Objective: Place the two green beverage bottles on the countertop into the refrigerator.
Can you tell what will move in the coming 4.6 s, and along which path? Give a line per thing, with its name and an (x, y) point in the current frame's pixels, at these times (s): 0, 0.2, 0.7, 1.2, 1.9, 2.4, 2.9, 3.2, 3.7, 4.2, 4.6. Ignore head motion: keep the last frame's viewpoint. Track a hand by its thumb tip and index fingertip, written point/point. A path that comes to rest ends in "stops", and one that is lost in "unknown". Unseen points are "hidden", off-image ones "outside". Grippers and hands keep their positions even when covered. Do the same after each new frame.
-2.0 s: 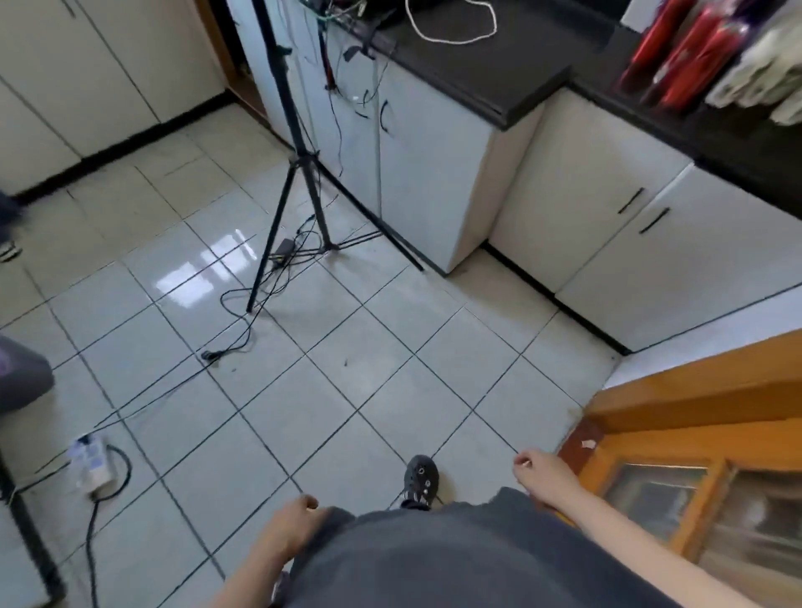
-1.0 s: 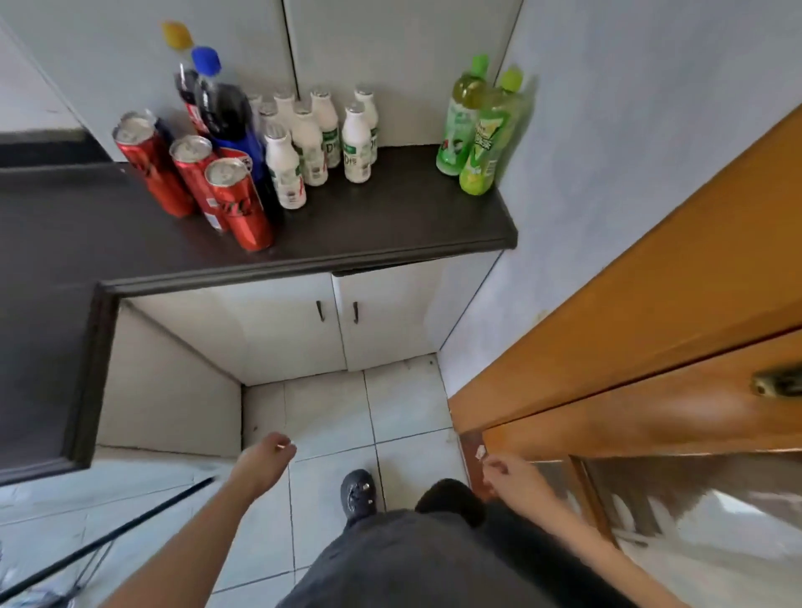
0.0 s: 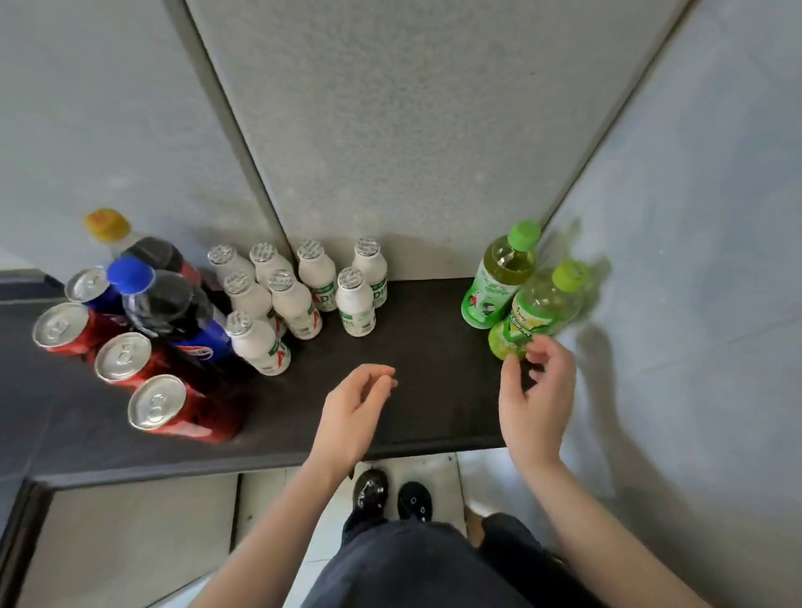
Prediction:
green-capped tea bottle with white and green label: (497, 281) (497, 281) (502, 288) (464, 325) (327, 419) outside outside outside hidden hidden hidden
lime-capped iced green tea bottle with yellow and green label: (536, 313) (536, 313) (532, 314) (534, 318) (410, 383) (315, 520) outside outside hidden hidden hidden
left hand: (385, 378)/(397, 373) (434, 317)/(449, 315) (533, 251)/(531, 232) (488, 267)/(479, 266) (289, 336)/(306, 341) outside/(180, 590) outside unknown
right hand: (510, 354)/(527, 339) (538, 324)/(577, 308) (555, 282)/(561, 277) (562, 287)/(566, 285) (424, 305)/(414, 305) (249, 455)/(252, 469) outside outside unknown

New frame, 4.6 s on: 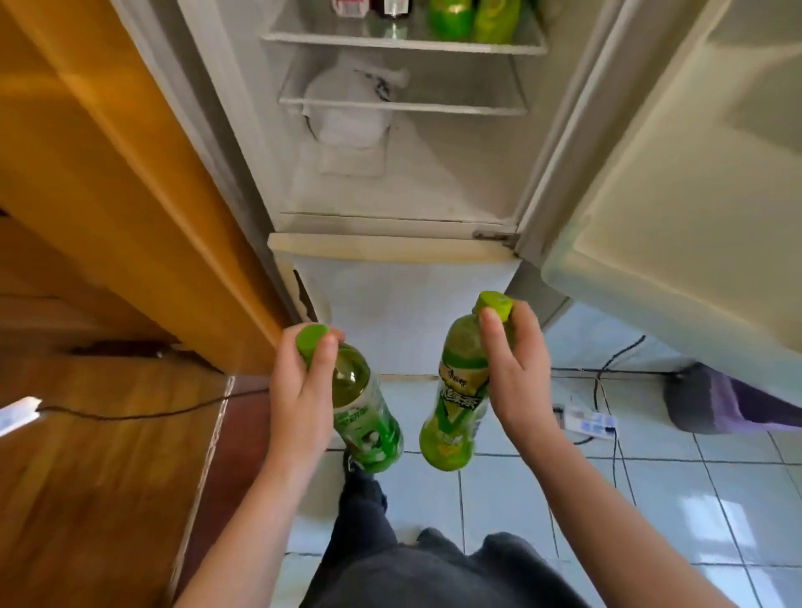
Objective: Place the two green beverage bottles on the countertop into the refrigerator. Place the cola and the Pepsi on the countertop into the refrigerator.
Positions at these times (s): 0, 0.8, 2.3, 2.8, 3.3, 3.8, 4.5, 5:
green-capped tea bottle with white and green label: (357, 404) outside outside outside hidden hidden hidden hidden
lime-capped iced green tea bottle with yellow and green label: (464, 386) outside outside outside hidden hidden hidden hidden
left hand: (328, 336)/(336, 330) outside outside (412, 50)/(417, 28) (415, 382)/(413, 384) (397, 510)/(393, 504) outside outside
right hand: (484, 311)/(477, 322) outside outside (503, 95)/(497, 92) (431, 505)/(431, 502) outside outside outside

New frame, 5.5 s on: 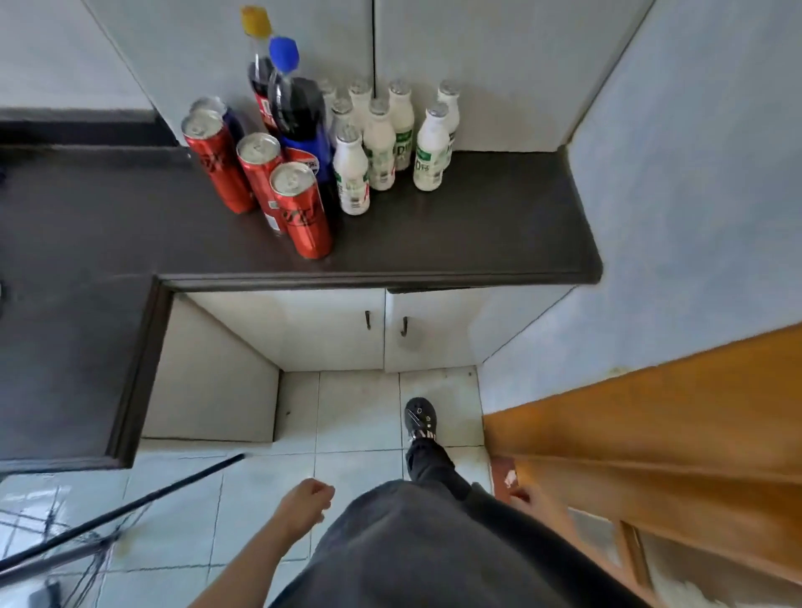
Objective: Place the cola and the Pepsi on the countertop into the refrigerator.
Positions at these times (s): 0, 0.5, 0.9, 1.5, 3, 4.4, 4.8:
Coca-Cola bottle with yellow cap and red label: (261, 75) (261, 75) (261, 75) (274, 79) outside hidden hidden
Pepsi bottle with blue cap and blue label: (301, 125) (301, 125) (301, 125) (298, 123) outside hidden hidden
left hand: (330, 489)/(329, 500) (286, 240)/(300, 238) (217, 53)/(225, 44) (276, 41)/(271, 36) unknown
right hand: (502, 499)/(503, 499) (415, 227)/(406, 223) (349, 95)/(346, 88) (268, 68)/(279, 65) outside unknown

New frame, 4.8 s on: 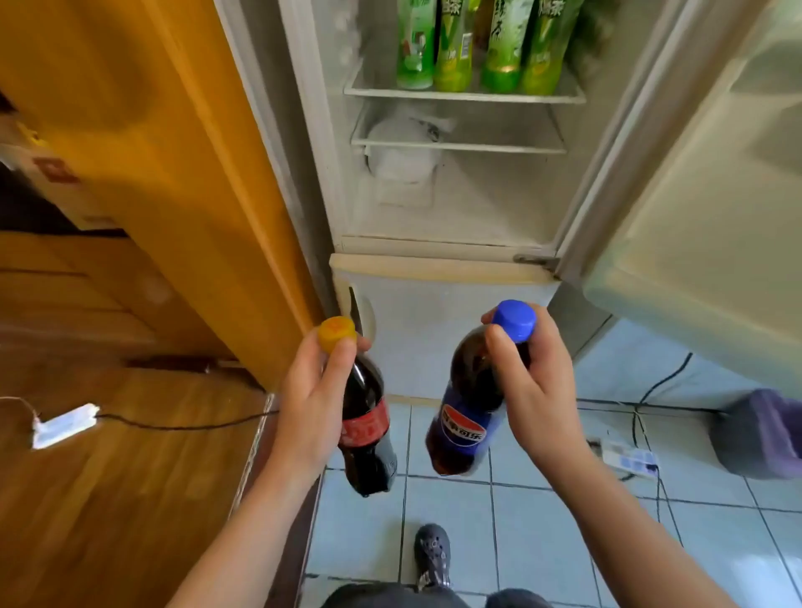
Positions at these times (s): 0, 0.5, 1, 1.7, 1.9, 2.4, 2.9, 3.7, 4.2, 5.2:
Coca-Cola bottle with yellow cap and red label: (360, 411) (401, 152) outside outside outside outside outside outside outside outside
Pepsi bottle with blue cap and blue label: (474, 399) (486, 168) (459, 8) outside outside outside outside outside outside outside
left hand: (350, 334)/(367, 340) (392, 87)/(408, 100) outside outside outside outside outside outside outside outside
right hand: (493, 332)/(487, 329) (506, 100)/(502, 119) outside outside outside outside outside outside outside outside

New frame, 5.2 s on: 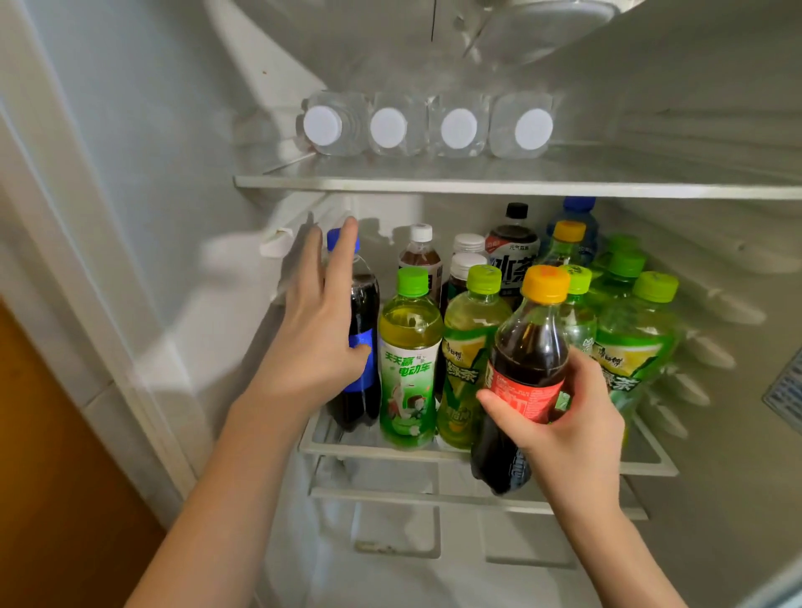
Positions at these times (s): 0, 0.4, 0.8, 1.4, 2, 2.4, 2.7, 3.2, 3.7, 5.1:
Coca-Cola bottle with yellow cap and red label: (521, 382) (525, 378) (530, 379) (533, 380) (533, 379) (531, 381) (526, 388) (535, 397) (418, 380) (361, 287)
Pepsi bottle with blue cap and blue label: (356, 332) (360, 326) (369, 279) (377, 258) (375, 256) (397, 217) stops
left hand: (354, 341)/(351, 218) (360, 321)/(369, 219) (375, 271)/(368, 201) (384, 257)/(367, 196) (379, 239)/(368, 194) (446, 252)/(463, 238) (556, 318)/(562, 277) (576, 308)/(556, 288) (425, 225)/(374, 252) (363, 271)/(353, 215)
right hand: (484, 402)/(539, 336) (480, 398)/(543, 331) (492, 386)/(535, 345) (503, 383)/(536, 351) (503, 383)/(533, 349) (499, 386)/(522, 351) (474, 411)/(514, 336) (519, 426)/(529, 353) (565, 375)/(556, 343) (469, 327)/(489, 274)

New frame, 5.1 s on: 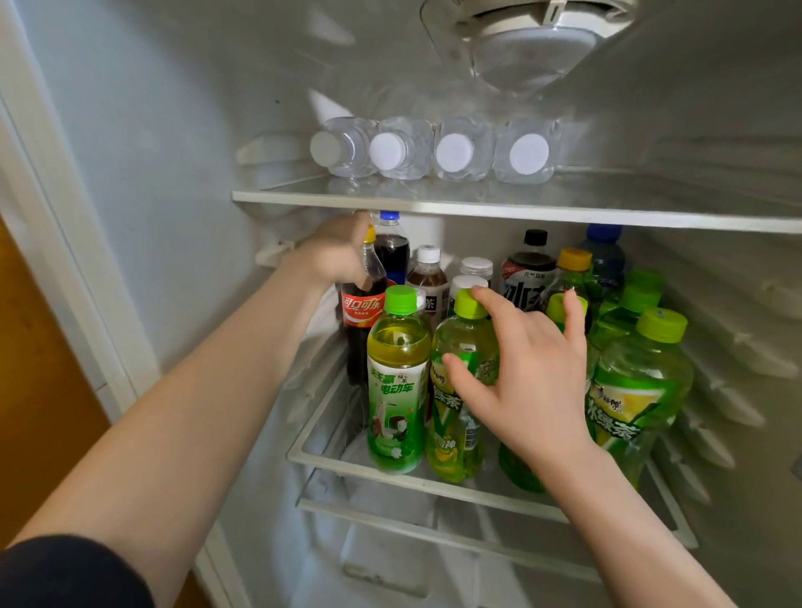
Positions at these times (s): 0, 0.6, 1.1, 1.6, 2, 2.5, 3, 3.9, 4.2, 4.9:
Coca-Cola bottle with yellow cap and red label: (363, 303) (371, 287) (376, 261) stops
Coca-Cola bottle with yellow cap and red label: (570, 278) (570, 278) (570, 278) (570, 278) (570, 282) (547, 328) (586, 371) (346, 400) (300, 392) (349, 332)
lime-capped green tea bottle with pale green label: (541, 389) (541, 389) (541, 389) (541, 389) (541, 389) (575, 411) (614, 461) (535, 409) (530, 400) (530, 400)
left hand: (367, 288)/(364, 234) (375, 271)/(374, 234) (429, 241)/(432, 222) (583, 255)/(590, 225) (571, 276)/(593, 251) (567, 287)/(577, 261) (588, 323)/(635, 290) (322, 288)/(342, 216) (325, 300)/(333, 259) (367, 260)/(346, 233)
right hand: (451, 351)/(479, 298) (449, 352)/(479, 298) (451, 360)/(485, 294) (516, 402)/(525, 358) (578, 403)/(595, 366) (552, 377)/(614, 318) (646, 464)/(737, 399) (526, 376)/(567, 308) (522, 355)/(566, 292) (526, 353)/(572, 300)

